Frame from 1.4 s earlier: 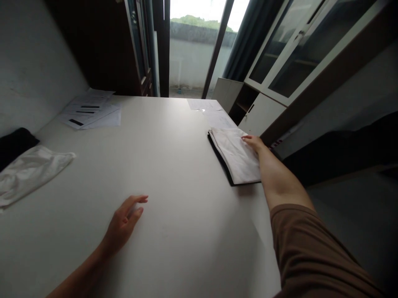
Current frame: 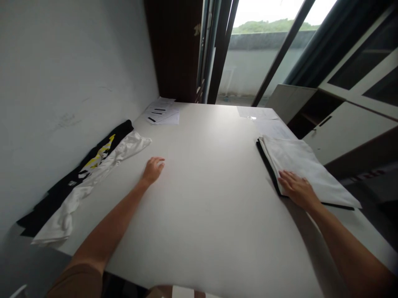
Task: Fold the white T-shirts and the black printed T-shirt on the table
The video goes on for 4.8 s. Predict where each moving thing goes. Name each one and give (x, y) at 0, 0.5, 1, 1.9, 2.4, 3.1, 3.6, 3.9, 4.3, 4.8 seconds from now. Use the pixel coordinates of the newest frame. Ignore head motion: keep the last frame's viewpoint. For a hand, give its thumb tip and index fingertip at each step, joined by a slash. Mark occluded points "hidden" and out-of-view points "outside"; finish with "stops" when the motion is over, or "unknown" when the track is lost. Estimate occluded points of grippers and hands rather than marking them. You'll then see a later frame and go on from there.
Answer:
plain white T-shirt: (92, 178) (96, 182) (135, 184) (175, 195) (198, 201) (199, 200) (200, 197) (200, 196) (210, 198) (213, 199)
left hand: (162, 164)/(164, 161) (136, 165)/(133, 161) (179, 172)/(179, 165) (175, 189)/(177, 180) (192, 234)/(200, 221) (207, 226)/(218, 208) (199, 206)/(205, 192) (188, 191)/(189, 177) (204, 221)/(214, 204) (213, 238)/(211, 240)
right hand: (280, 182)/(277, 174) (227, 173)/(223, 168) (209, 161)/(206, 159) (196, 168)/(192, 164) (205, 161)/(203, 160) (205, 161)/(206, 152) (214, 152)/(215, 150) (222, 148)/(222, 148) (224, 150)/(222, 147) (226, 147)/(223, 144)

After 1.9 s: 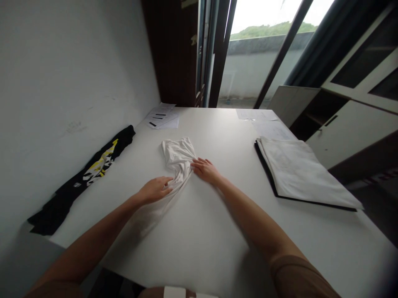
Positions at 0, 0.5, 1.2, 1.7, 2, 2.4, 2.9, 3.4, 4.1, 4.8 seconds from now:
plain white T-shirt: (169, 194) (190, 199) (192, 198) (195, 197) (194, 196) (203, 197) (204, 198) (202, 200) (200, 202) (198, 203)
left hand: (172, 190)/(175, 180) (187, 233)/(196, 220) (203, 226)/(213, 208) (195, 206)/(201, 193) (185, 192)/(186, 178) (199, 220)/(209, 204) (206, 235)/(205, 238) (173, 174)/(174, 173) (178, 158)/(181, 159) (178, 161)/(171, 150)
right hand: (194, 169)/(190, 165) (202, 162)/(201, 161) (203, 163)/(204, 153) (212, 154)/(213, 152) (219, 149)/(220, 149) (222, 151)/(220, 149) (223, 149)/(221, 146) (206, 145)/(204, 144) (192, 156)/(191, 156) (193, 161)/(197, 153)

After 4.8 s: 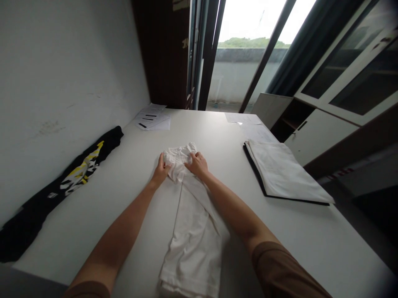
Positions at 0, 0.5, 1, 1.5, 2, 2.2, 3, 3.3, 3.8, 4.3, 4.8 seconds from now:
plain white T-shirt: (193, 207) (193, 206) (187, 176) (189, 174) (189, 175) (180, 169) (179, 170) (181, 180) (181, 181) (187, 196) (192, 200)
left hand: (171, 164)/(164, 152) (175, 172)/(176, 170) (138, 160)/(138, 159) (187, 169)/(192, 159) (173, 184)/(179, 187) (148, 185)/(149, 188) (169, 207)/(174, 212) (141, 222)/(137, 221) (166, 206)/(165, 204) (229, 276)/(227, 275) (183, 156)/(185, 154)
right hand: (186, 163)/(190, 155) (193, 156)/(191, 157) (219, 148)/(217, 147) (199, 156)/(203, 155) (210, 156)/(207, 153) (214, 154)/(211, 152) (207, 156)/(204, 155) (214, 154)/(211, 154) (218, 150)/(216, 147) (205, 156)/(204, 153) (212, 153)/(210, 149)

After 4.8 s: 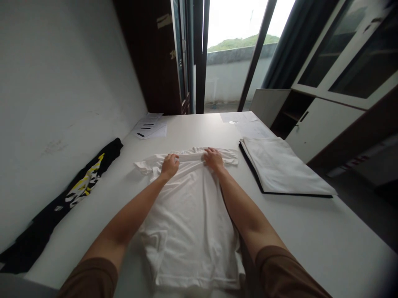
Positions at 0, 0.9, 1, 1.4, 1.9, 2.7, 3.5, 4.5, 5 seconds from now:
plain white T-shirt: (190, 203) (189, 196) (189, 196) (192, 193) (187, 193) (188, 192) (187, 197) stops
left hand: (177, 161)/(180, 159) (180, 155)/(178, 151) (182, 153)/(179, 149) (191, 161)/(189, 152) (163, 233)/(171, 227) (192, 213)/(197, 201) (173, 219)/(179, 202) (147, 160)/(141, 158) (168, 154)/(169, 150)
right hand: (206, 155)/(205, 151) (193, 157)/(193, 148) (191, 156)/(193, 147) (193, 151)/(196, 143) (198, 161)/(198, 154) (219, 219)/(211, 205) (243, 212)/(241, 213) (218, 160)/(219, 155) (220, 158)/(220, 155)

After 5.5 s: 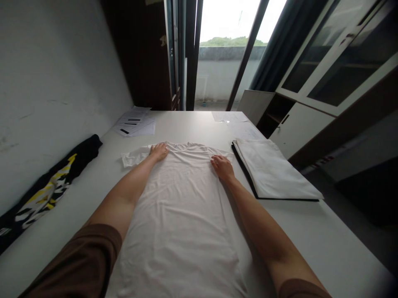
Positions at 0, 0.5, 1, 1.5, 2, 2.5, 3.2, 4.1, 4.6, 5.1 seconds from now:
left hand: (168, 149)/(168, 145) (159, 155)/(155, 149) (164, 158)/(159, 151) (176, 180)/(174, 169) (177, 178)/(175, 166) (173, 172)/(172, 161) (164, 159)/(161, 153) (167, 154)/(162, 146) (166, 153)/(161, 145) (171, 155)/(167, 147)
right hand: (212, 160)/(211, 157) (211, 162)/(210, 158) (208, 164)/(208, 157) (203, 165)/(204, 157) (184, 155)/(186, 148) (186, 153)/(190, 145) unknown

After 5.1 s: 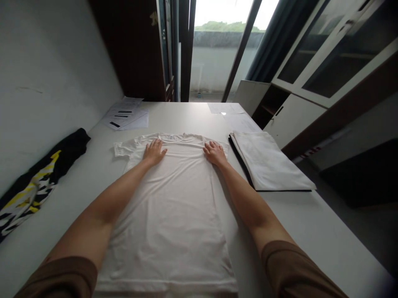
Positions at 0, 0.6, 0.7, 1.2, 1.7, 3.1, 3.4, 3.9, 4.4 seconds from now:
left hand: (166, 150)/(162, 142) outside/(236, 259) outside/(239, 280) (147, 156)/(144, 148) (127, 154)/(122, 149) (243, 297)/(241, 292) (230, 288)/(231, 280) (233, 296)/(233, 283) (231, 289)/(232, 284)
right hand: (204, 149)/(205, 144) (203, 150)/(205, 144) (203, 151)/(205, 145) (205, 150)/(204, 147) (210, 147)/(209, 144) (215, 147)/(216, 144) (216, 147)/(216, 144) (209, 146)/(211, 144) (208, 150)/(208, 148)

